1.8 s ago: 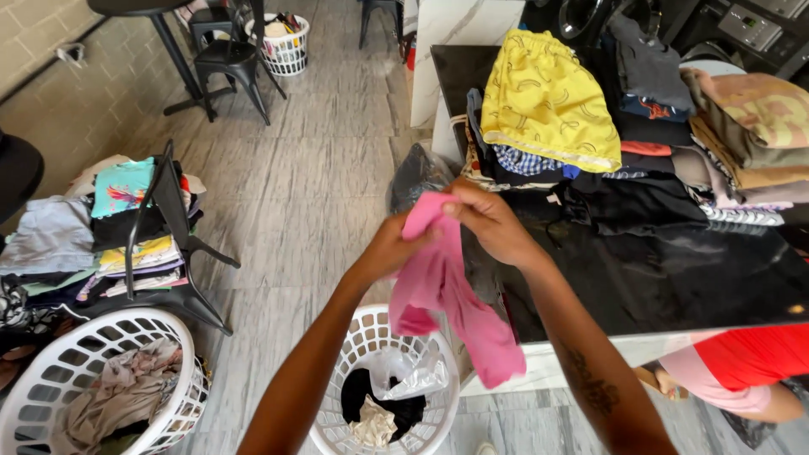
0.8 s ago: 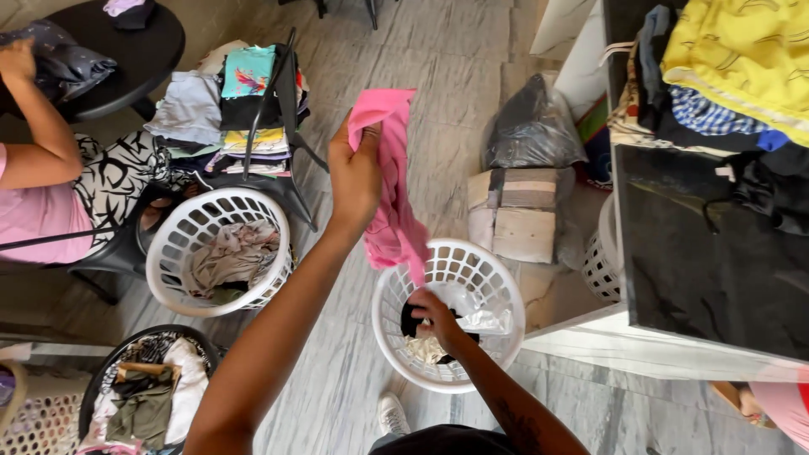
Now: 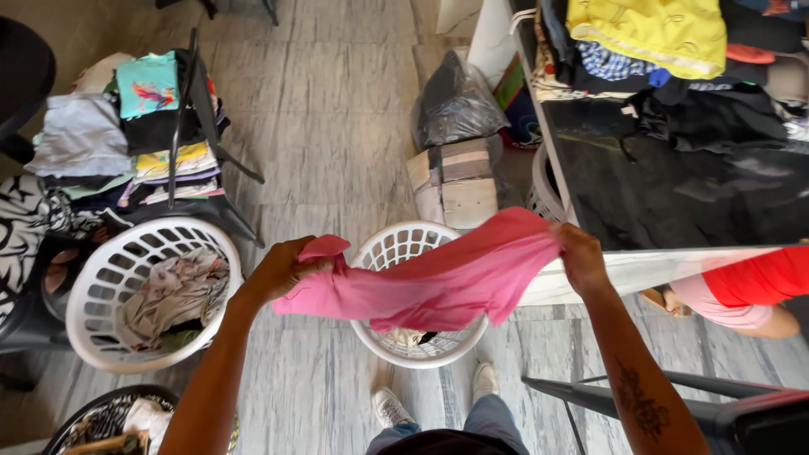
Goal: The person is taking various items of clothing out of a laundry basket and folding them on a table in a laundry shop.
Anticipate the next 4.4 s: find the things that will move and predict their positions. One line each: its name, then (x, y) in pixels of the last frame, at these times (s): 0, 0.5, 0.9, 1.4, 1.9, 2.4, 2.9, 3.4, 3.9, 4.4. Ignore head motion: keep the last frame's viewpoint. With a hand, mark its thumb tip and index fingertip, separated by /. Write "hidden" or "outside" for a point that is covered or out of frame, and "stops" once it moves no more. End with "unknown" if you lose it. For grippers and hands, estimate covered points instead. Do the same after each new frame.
pink T-shirt with butterfly print: (423, 283) (541, 269) (652, 331) outside outside (687, 184) (665, 186) (679, 172) (688, 170) (705, 168)
left hand: (340, 261)/(338, 253) (388, 239)/(408, 240) (509, 243)/(525, 266) (674, 151)/(642, 130) (682, 147)/(700, 111) (643, 112)/(644, 81) (638, 140)/(629, 117) (648, 154)/(632, 132) (634, 242)/(646, 234) (591, 187)/(608, 175)
right hand: (557, 227)/(553, 238) (693, 287)/(701, 289) outside outside outside (778, 145)/outside (713, 154)/(717, 136) (742, 169)/(748, 150) (806, 246)/outside outside

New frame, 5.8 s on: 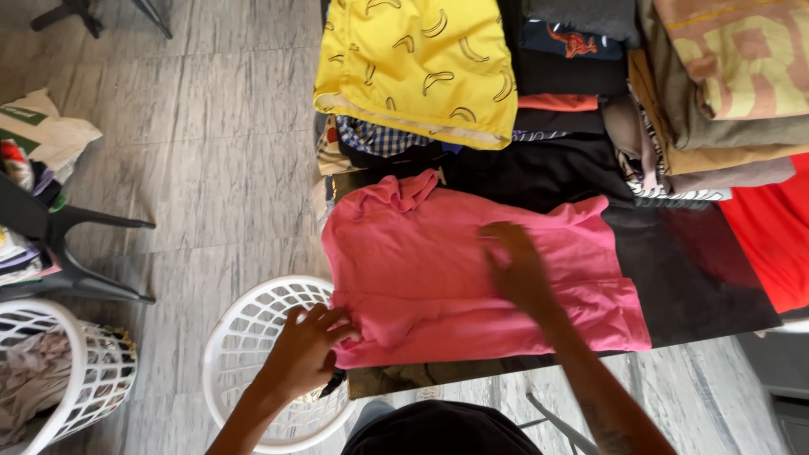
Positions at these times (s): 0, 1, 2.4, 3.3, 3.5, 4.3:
pink T-shirt with butterfly print: (468, 272) (480, 311) (473, 307) (482, 295) (485, 294) (660, 275)
left hand: (328, 356)/(357, 342) (354, 360)/(358, 352) (427, 316)/(425, 286) (414, 259)/(426, 259) (436, 284)/(423, 263) (570, 218)/(650, 278)
right hand: (488, 248)/(481, 234) (645, 328)/(645, 308) (617, 292)/(675, 302) (509, 298)/(532, 277) (543, 295)/(572, 289) (709, 254)/(668, 233)

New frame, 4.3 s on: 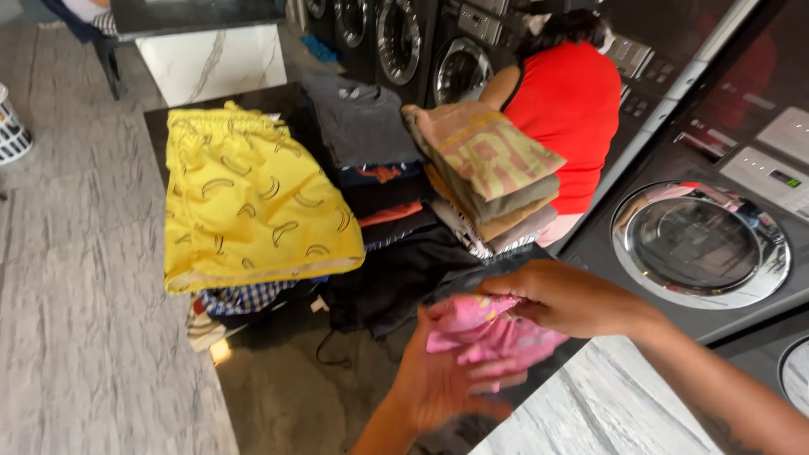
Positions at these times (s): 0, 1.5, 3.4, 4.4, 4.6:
pink T-shirt with butterfly print: (493, 334) hidden hidden (478, 128) (478, 128)
black T-shirt: outside outside outside (393, 391) (393, 391)
cream underwear: outside outside outside (337, 335) (339, 336)
left hand: (421, 311)/(494, 335) outside outside (325, 338)/(320, 301) (286, 350)/(295, 306)
right hand: (507, 309)/(477, 303) outside outside (352, 371)/(357, 324) (404, 297)/(395, 295)

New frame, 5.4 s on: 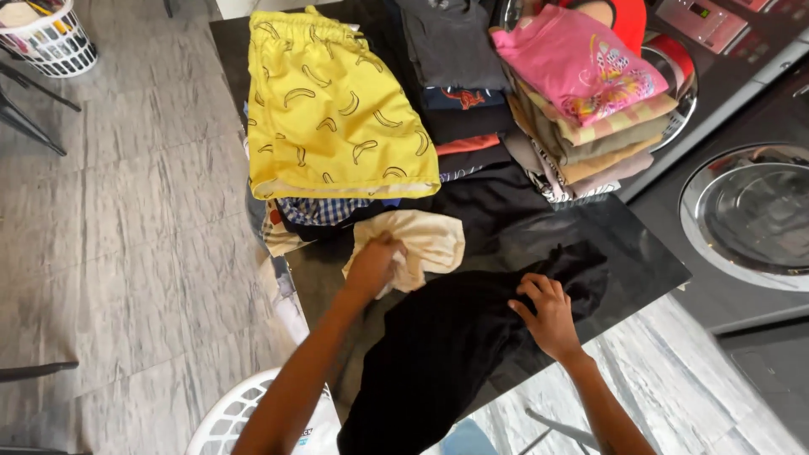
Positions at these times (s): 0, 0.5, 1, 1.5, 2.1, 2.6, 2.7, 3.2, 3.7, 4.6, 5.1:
black T-shirt: (449, 341) (482, 336) (479, 339) (458, 291) (353, 410) (313, 393) (355, 364) (416, 416) (320, 446) (461, 320) (406, 328)
cream underwear: (411, 246) (498, 184) (500, 201) stops
left hand: (402, 265)/(409, 257) (488, 224)/(498, 208) (348, 304)/(345, 306) (160, 198)/(148, 207) (231, 350)/(237, 305) (228, 391)/(216, 355) (223, 374)/(221, 351) (398, 324)/(416, 288) (76, 263)/(65, 234) (285, 195)/(290, 209) (310, 279)/(317, 288)
right hand: (511, 304)/(518, 299) (563, 287)/(562, 266) (570, 243)/(574, 253) (589, 177)/(586, 150) (354, 277)/(342, 211) (393, 202)/(400, 193) (435, 196)/(441, 188) (426, 356)/(425, 303) (484, 372)/(434, 339) (601, 214)/(597, 213) (449, 267)/(453, 273)

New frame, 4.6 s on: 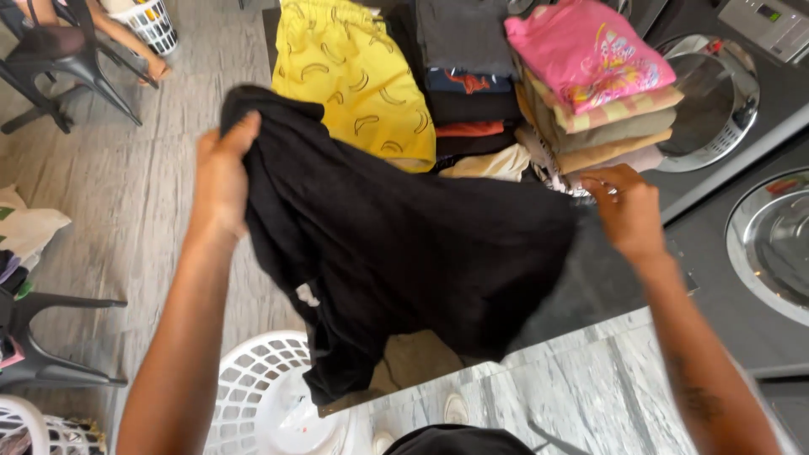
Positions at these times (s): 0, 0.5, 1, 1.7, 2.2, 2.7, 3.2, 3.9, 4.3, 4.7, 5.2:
black T-shirt: (398, 240) (375, 267) (375, 241) (382, 190) (417, 257) (416, 279) (414, 268) (410, 256) (451, 279) (459, 269) (464, 264)
left hand: (264, 117)/(271, 133) (287, 200)/(296, 213) (218, 180)/(229, 181) (237, 108)/(222, 100) (314, 358)/(311, 343) (349, 380)/(348, 362) (272, 367)/(284, 361) (265, 314)/(274, 327) (323, 322)/(325, 352) (360, 298)/(353, 297) (352, 297)/(373, 269)
right hand: (583, 187)/(581, 187) (441, 233)/(445, 240) (594, 136)/(582, 137) (620, 43)/(610, 66) (668, 259)/(671, 256) (588, 355)/(576, 346) (614, 300)/(605, 289) (583, 230)/(592, 225) (590, 277)/(591, 260) (594, 269)/(587, 260) (589, 275)/(580, 264)

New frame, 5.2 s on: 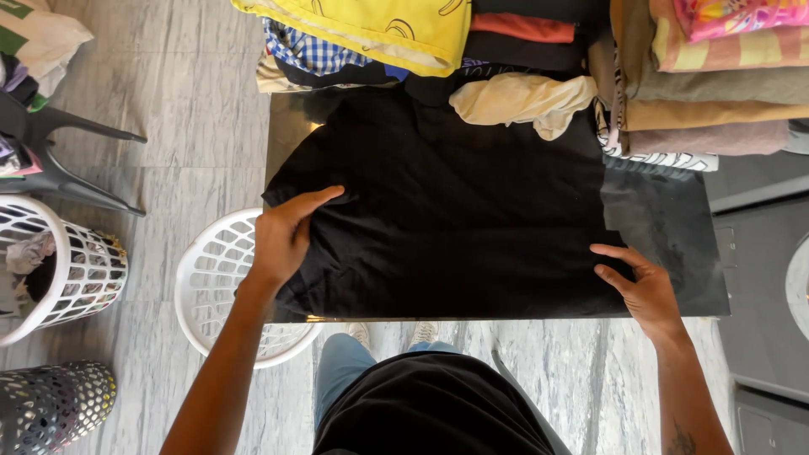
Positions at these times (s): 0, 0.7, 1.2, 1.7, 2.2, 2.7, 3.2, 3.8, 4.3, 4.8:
black T-shirt: (449, 215) (438, 222) (433, 227) (425, 246) (410, 271) (393, 274) (403, 271) (484, 254) (399, 235) (421, 232)
left hand: (307, 219)/(336, 195) (367, 305)/(384, 272) (333, 125)/(300, 103) (306, 160)/(305, 142) (331, 302)/(327, 251) (319, 316)/(314, 275) (312, 263)/(294, 233) (430, 260)/(433, 220) (356, 207)/(348, 192) (357, 253)/(373, 256)
right hand: (597, 268)/(593, 251) (546, 246)/(552, 212) (561, 187)/(567, 165) (613, 209)/(618, 190) (491, 280)/(493, 257) (344, 280)/(351, 270) (511, 249)/(543, 240) (665, 269)/(685, 265) (498, 247)/(519, 252) (468, 237)/(469, 200)

